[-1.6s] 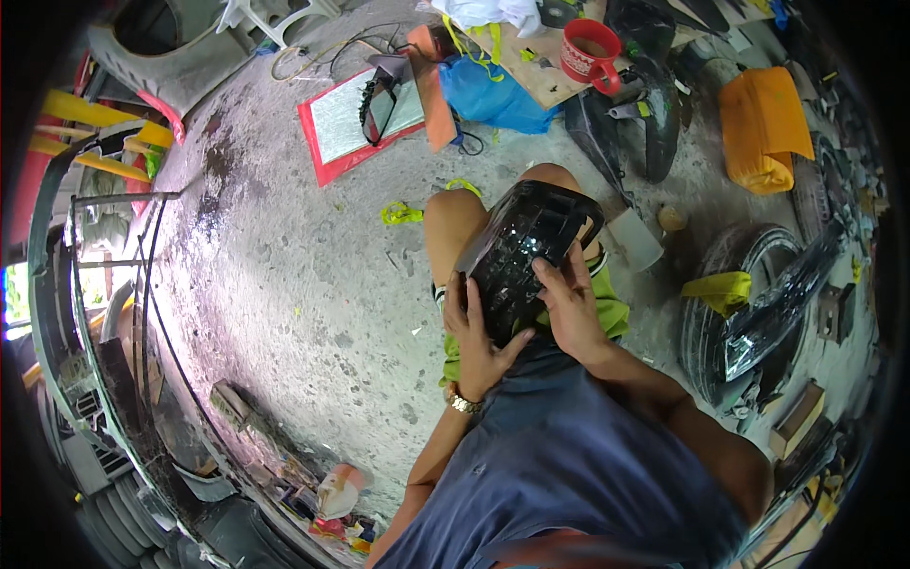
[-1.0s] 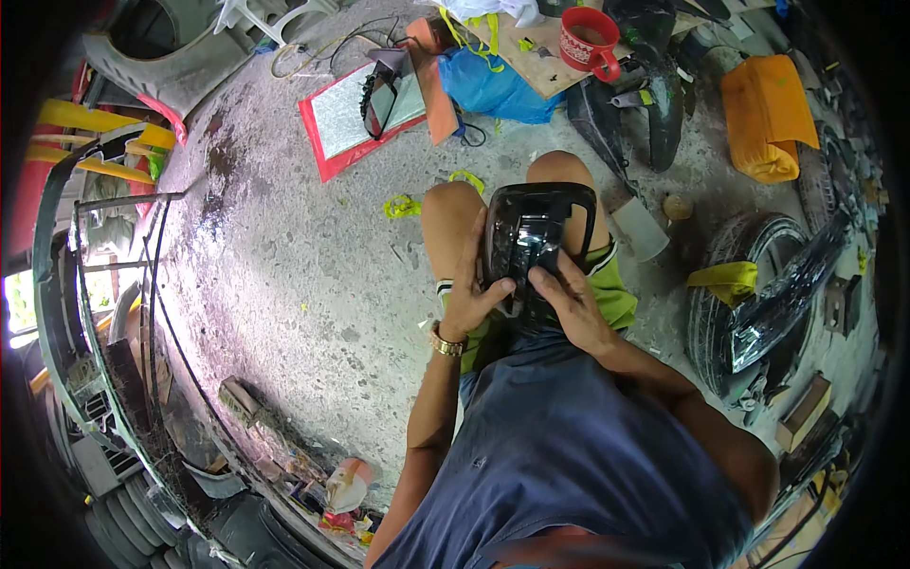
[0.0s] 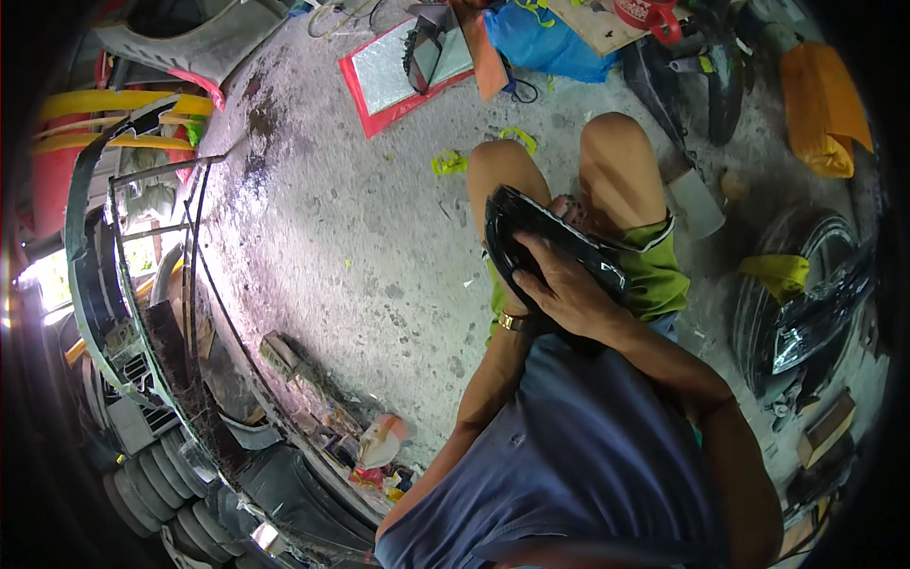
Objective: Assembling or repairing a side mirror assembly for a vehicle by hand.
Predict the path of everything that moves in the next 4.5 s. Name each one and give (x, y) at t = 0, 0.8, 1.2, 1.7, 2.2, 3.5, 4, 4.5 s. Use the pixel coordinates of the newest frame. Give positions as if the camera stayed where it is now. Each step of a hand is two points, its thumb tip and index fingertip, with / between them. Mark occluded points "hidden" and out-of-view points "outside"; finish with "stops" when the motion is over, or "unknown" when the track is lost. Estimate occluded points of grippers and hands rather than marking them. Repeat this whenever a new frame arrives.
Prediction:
glossy black side mirror housing: (552, 253) (570, 246) (565, 246) (585, 261) (588, 274) (562, 261) (548, 287) (538, 269)
left hand: (493, 234)/(540, 200) (543, 225)/(534, 221) (538, 232)/(532, 234) (581, 300)/(575, 271) (599, 323)/(592, 291) (582, 311)/(571, 283) (557, 339)/(555, 304) (533, 309)/(532, 270)
right hand: (521, 275)/(518, 234) (608, 256)/(579, 231) (586, 260)/(574, 232) (620, 291)/(603, 257) (630, 307)/(615, 279) (600, 277)/(588, 256) (576, 314)/(574, 296) (568, 302)/(559, 268)

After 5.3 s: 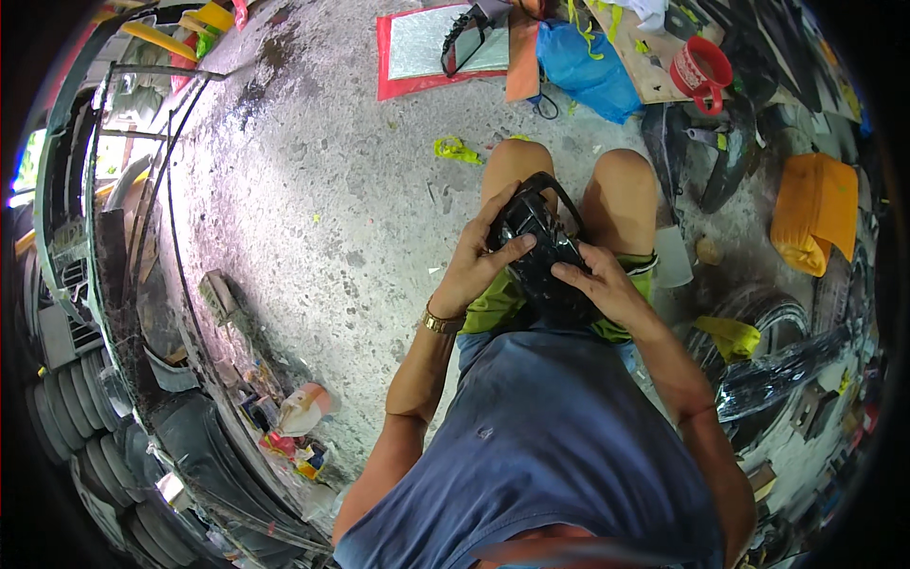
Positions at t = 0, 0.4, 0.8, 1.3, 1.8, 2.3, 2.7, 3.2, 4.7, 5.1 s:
glossy black side mirror housing: (543, 249) (546, 250) (544, 265) (573, 287) (568, 266) (530, 259) (547, 252) (527, 255) (534, 270) (537, 269)
left hand: (536, 242)/(520, 184) (503, 220)/(501, 183) (489, 224)/(486, 194) (560, 210)/(552, 200) (577, 211)/(558, 183) (508, 238)/(477, 184) (528, 259)/(494, 195) (493, 261)/(464, 211) (506, 222)/(503, 218) (513, 224)/(513, 213)
right hand: (553, 266)/(547, 259) (575, 239)/(569, 236) (558, 269)/(561, 279) (587, 305)/(574, 283) (596, 302)/(578, 276) (555, 311)/(531, 281) (543, 310)/(539, 269) (533, 309)/(517, 263) (566, 247)/(552, 197) (574, 246)/(560, 198)

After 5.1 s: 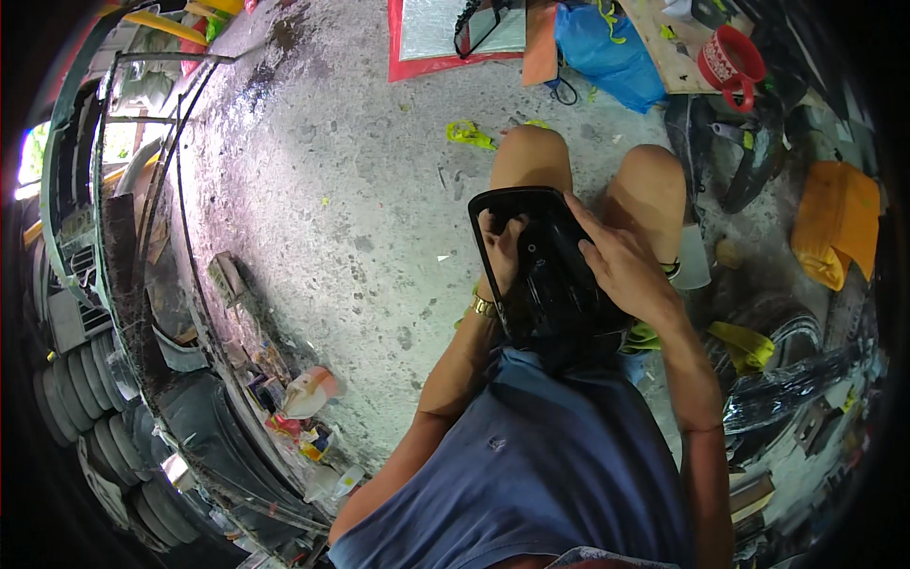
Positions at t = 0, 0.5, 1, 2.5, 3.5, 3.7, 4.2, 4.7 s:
glossy black side mirror housing: (546, 267) (550, 270) (577, 249) (562, 283) (549, 271) (545, 257) (547, 266) (550, 316)
left hand: (523, 217)/(523, 205) (528, 214)/(529, 209) (514, 223)/(531, 199) (547, 205)/(569, 192) (518, 198)/(534, 184) (507, 196)/(524, 200) (477, 208)/(486, 239) (458, 342)/(461, 329)
right hand: (587, 246)/(574, 193) (591, 249)/(579, 193) (610, 225)/(608, 179) (590, 326)/(582, 304) (580, 330)/(563, 306) (587, 312)/(567, 283) (588, 315)/(573, 296) (618, 321)/(628, 278)

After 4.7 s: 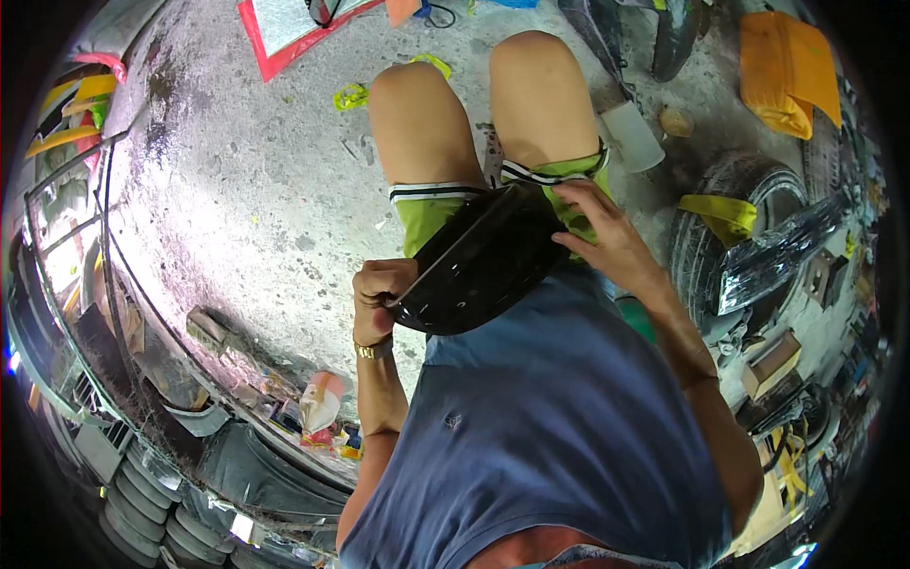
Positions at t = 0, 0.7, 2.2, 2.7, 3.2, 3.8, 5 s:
glossy black side mirror housing: (481, 260) (462, 267) (507, 278) (525, 266) (504, 254) (501, 260) (490, 188)
left hand: (383, 329)/(397, 305) (343, 315)/(388, 307) (490, 205)/(482, 174) (479, 210)/(472, 197) (474, 200)/(469, 173) (464, 207)/(456, 175) (445, 172)/(433, 135)
right hand: (565, 236)/(559, 187) (545, 237)/(544, 216) (513, 205)/(519, 183) (522, 206)/(514, 181) (504, 191)/(514, 162) (502, 197)/(511, 174) (505, 167)/(515, 102)

